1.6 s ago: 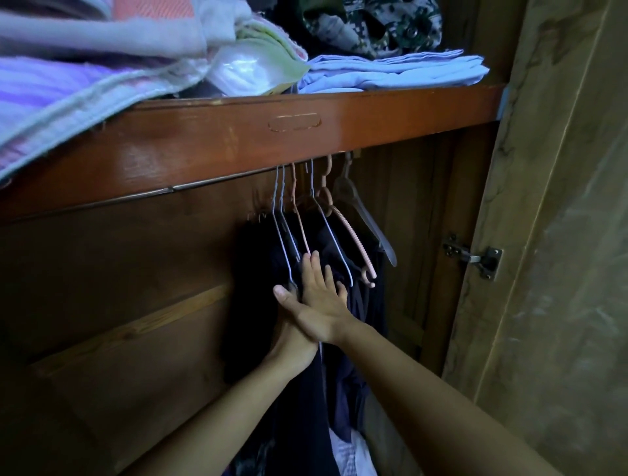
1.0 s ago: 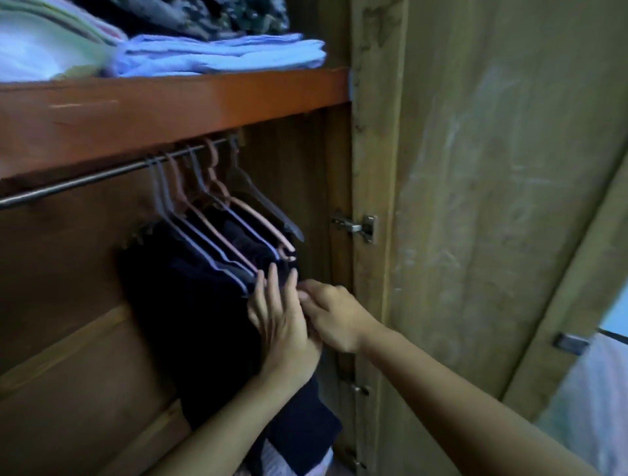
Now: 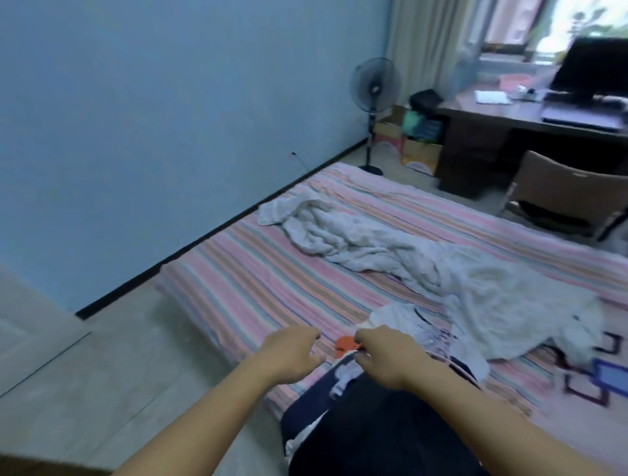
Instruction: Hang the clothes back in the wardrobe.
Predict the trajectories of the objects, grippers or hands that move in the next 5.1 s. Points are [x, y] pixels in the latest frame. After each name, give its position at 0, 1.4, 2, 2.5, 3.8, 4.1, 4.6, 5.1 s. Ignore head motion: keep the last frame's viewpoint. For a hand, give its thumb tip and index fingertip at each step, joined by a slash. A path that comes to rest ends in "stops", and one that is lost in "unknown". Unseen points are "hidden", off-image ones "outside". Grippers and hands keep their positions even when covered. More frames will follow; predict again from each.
black trousers on pink plastic hanger: [383, 432] [423, 426] [427, 424] [398, 415] hidden hidden hidden hidden
left hand: [326, 351]/[320, 330] [394, 373]/[392, 347] [386, 369]/[383, 357] [321, 362]/[301, 365] unknown
right hand: [358, 348]/[361, 343] [476, 418]/[496, 394] [496, 411]/[504, 414] [466, 367]/[467, 372] unknown

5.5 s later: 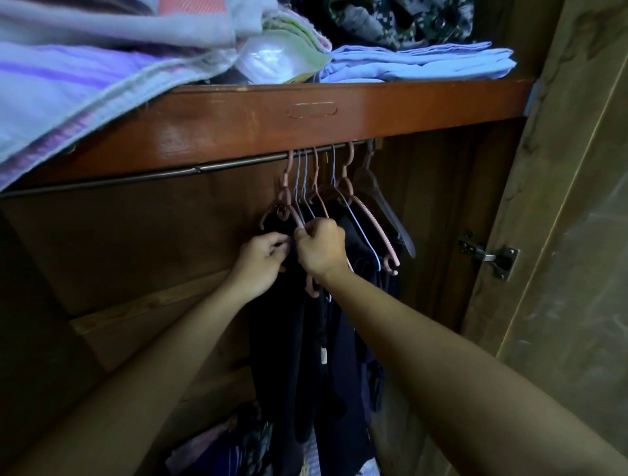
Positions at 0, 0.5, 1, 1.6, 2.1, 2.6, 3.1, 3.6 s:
black trousers on pink plastic hanger: [283, 339] [287, 368] [307, 334] stops
left hand: [284, 245]/[294, 243] [327, 274]/[316, 289] [538, 384]/[530, 363] outside unknown
right hand: [301, 229]/[305, 248] [342, 267]/[347, 287] [543, 399]/[549, 403] outside unknown

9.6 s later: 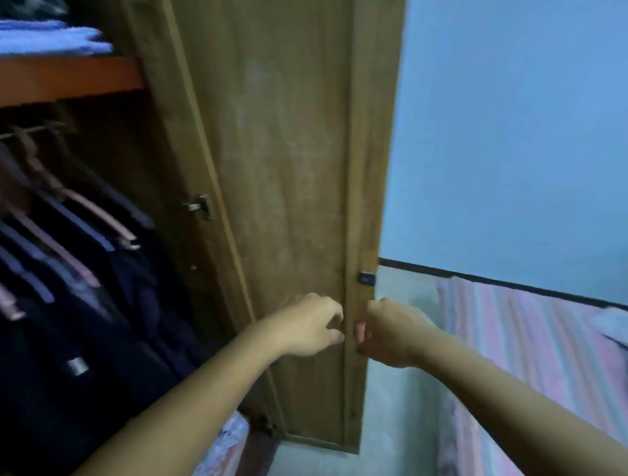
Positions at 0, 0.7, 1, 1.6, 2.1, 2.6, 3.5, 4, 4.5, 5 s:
black drawstring shorts on wire hanger: hidden outside outside outside outside outside outside [568, 465] hidden hidden
left hand: [351, 332]/[347, 319] outside outside outside outside outside outside [506, 314]/[484, 313] unknown
right hand: [357, 334]/[361, 334] outside outside outside outside outside outside outside unknown

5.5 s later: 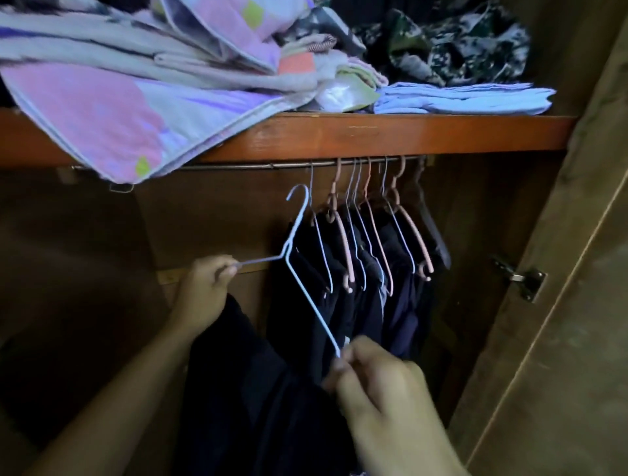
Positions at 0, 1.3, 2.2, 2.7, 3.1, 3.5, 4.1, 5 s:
black drawstring shorts on wire hanger: hidden [301, 337] [299, 297] stops

